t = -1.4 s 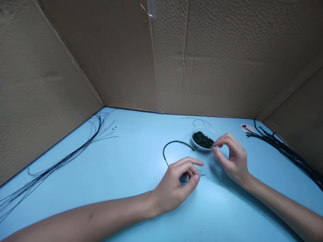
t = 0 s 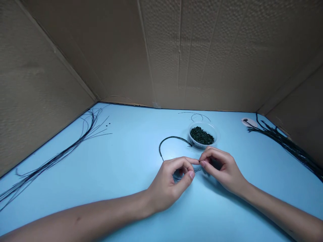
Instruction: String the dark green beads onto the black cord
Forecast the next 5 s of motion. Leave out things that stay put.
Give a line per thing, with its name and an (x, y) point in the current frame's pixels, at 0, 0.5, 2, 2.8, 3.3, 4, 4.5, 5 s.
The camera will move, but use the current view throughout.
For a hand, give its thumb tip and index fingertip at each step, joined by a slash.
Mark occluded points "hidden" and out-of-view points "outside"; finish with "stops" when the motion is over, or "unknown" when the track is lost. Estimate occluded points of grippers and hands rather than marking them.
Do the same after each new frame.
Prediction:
dark green bead: (200, 161) (200, 162) (200, 168) (200, 168) (200, 169) (196, 172) stops
right hand: (202, 160)/(202, 166) (203, 163)/(201, 165) (200, 168)/(199, 169) (200, 168)/(200, 169) (200, 169)/(200, 170) (196, 171)/(197, 175) stops

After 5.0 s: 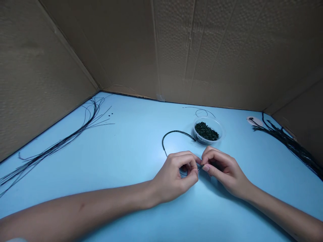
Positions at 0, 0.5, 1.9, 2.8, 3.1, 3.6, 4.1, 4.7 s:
black cord strung with green beads: (164, 137) (163, 137) (163, 136) (171, 145) (173, 146) (177, 150) stops
left hand: (197, 172)/(194, 179) (197, 173)/(194, 179) (202, 169)/(202, 174) (200, 170)/(201, 174) (200, 170)/(201, 174) (200, 171)/(201, 175) (198, 170)/(198, 174) (196, 172)/(198, 174)
right hand: (204, 164)/(204, 170) (203, 166)/(204, 171) (203, 166)/(207, 174) (209, 160)/(210, 167) (206, 162)/(208, 168) (211, 159)/(213, 165) (204, 165)/(206, 169) (207, 161)/(211, 166)

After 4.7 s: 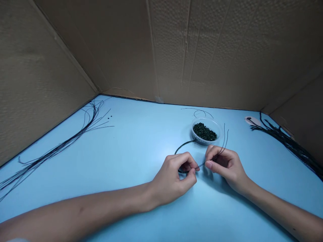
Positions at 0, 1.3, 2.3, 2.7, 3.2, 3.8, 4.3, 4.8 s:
black cord strung with green beads: (176, 151) (157, 148) (152, 150) (152, 150) (152, 150) (149, 152) stops
left hand: (194, 172)/(196, 174) (200, 171)/(204, 172) (198, 173)/(200, 176) (197, 173)/(198, 176) (197, 173)/(197, 176) (195, 173)/(196, 178) stops
right hand: (205, 162)/(209, 166) (203, 171)/(205, 175) (203, 172)/(204, 178) (203, 170)/(206, 177) (206, 167)/(208, 174) (217, 131)/(212, 134) (216, 131)/(212, 133) (209, 122)/(212, 125)

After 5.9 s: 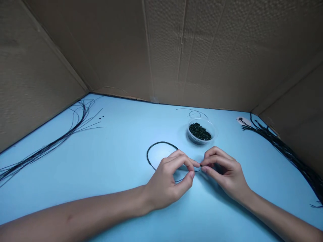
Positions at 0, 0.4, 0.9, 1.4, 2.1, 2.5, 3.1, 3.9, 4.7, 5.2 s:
black cord strung with green beads: (147, 152) (147, 152) (146, 152) (146, 153) (146, 153) (147, 153) (147, 153) (146, 153) (157, 154) (162, 158)
dark green bead: (201, 166) (204, 169) (202, 174) (200, 175) (199, 175) (198, 176) (198, 176) stops
left hand: (192, 174)/(194, 176) (192, 177)/(194, 180) (193, 178)/(194, 182) (193, 177)/(195, 182) (192, 176)/(192, 181) (191, 180)/(191, 183) (192, 181)/(192, 183) (195, 177)/(197, 180) stops
right hand: (202, 166)/(201, 169) (204, 168)/(203, 171) (202, 174)/(201, 177) (201, 175)/(200, 178) (200, 174)/(198, 176) (200, 175)/(198, 177) (200, 176)/(197, 179) (198, 177)/(200, 182) (206, 169)/(207, 173) (207, 168)/(208, 172)

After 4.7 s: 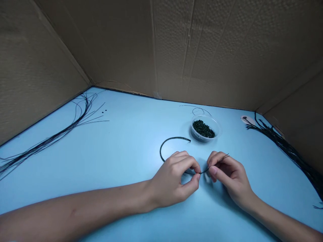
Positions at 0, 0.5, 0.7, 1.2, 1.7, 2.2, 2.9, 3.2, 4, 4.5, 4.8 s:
black cord strung with green beads: (160, 150) (165, 154) (166, 154) (173, 150) (174, 152) (174, 151) (170, 150) (171, 150) stops
left hand: (197, 176)/(200, 177) (197, 176)/(200, 177) (197, 176)/(200, 178) (193, 175)/(195, 174) (199, 176)/(200, 178) (193, 174)/(196, 176) (185, 169)/(194, 169) (188, 170)/(194, 169) (198, 171)/(198, 174) stops
right hand: (210, 166)/(211, 171) (211, 165)/(212, 169) (204, 174)/(204, 174) (213, 164)/(213, 167) (201, 172)/(204, 177) (210, 164)/(212, 167) (217, 157)/(218, 160) (219, 156)/(221, 160) (205, 167)/(207, 171) stops

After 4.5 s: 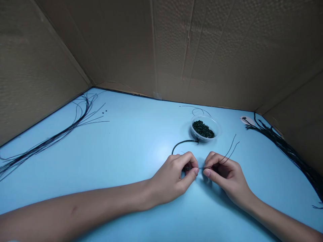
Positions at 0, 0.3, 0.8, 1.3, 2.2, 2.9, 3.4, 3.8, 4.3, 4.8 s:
black cord strung with green beads: (173, 150) (173, 150) (172, 151) (172, 151) (171, 149) (161, 140) (156, 140) stops
left hand: (198, 170)/(196, 174) (196, 171)/(196, 175) (195, 174)/(193, 177) (195, 172)/(193, 176) (190, 166)/(190, 172) (192, 162)/(193, 156) (199, 175)/(202, 179) (199, 175)/(202, 178) (199, 176)/(199, 180) (198, 176)/(199, 180)
right hand: (205, 169)/(207, 173) (206, 168)/(208, 172) (204, 169)/(203, 171) (204, 170)/(203, 170) (225, 147)/(226, 153) (219, 155)/(220, 160) (206, 177)/(203, 179) (205, 176)/(203, 180) (205, 177)/(203, 182) (203, 178)/(204, 184)

